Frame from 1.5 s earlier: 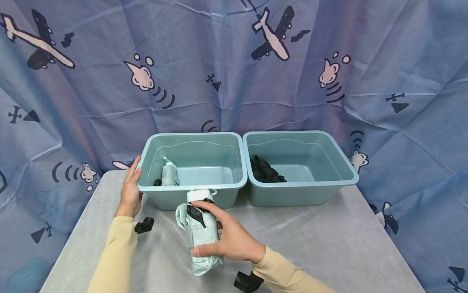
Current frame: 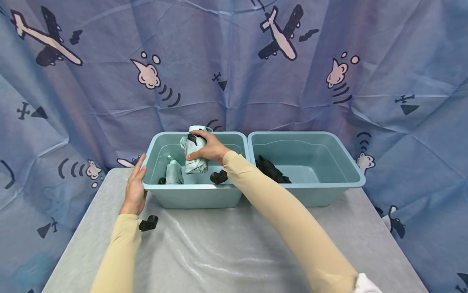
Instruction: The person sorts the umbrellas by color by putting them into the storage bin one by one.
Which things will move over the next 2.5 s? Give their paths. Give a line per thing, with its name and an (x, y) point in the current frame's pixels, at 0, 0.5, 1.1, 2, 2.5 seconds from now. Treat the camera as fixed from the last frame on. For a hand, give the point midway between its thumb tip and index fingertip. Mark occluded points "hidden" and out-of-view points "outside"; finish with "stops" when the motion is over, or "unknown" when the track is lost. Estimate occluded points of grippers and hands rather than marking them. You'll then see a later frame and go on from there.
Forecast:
folded mint-green umbrella: (195, 151) (194, 158) (191, 168) (185, 175) (185, 175)
right hand: (197, 144) (196, 152) (193, 161) (189, 167) (198, 155)

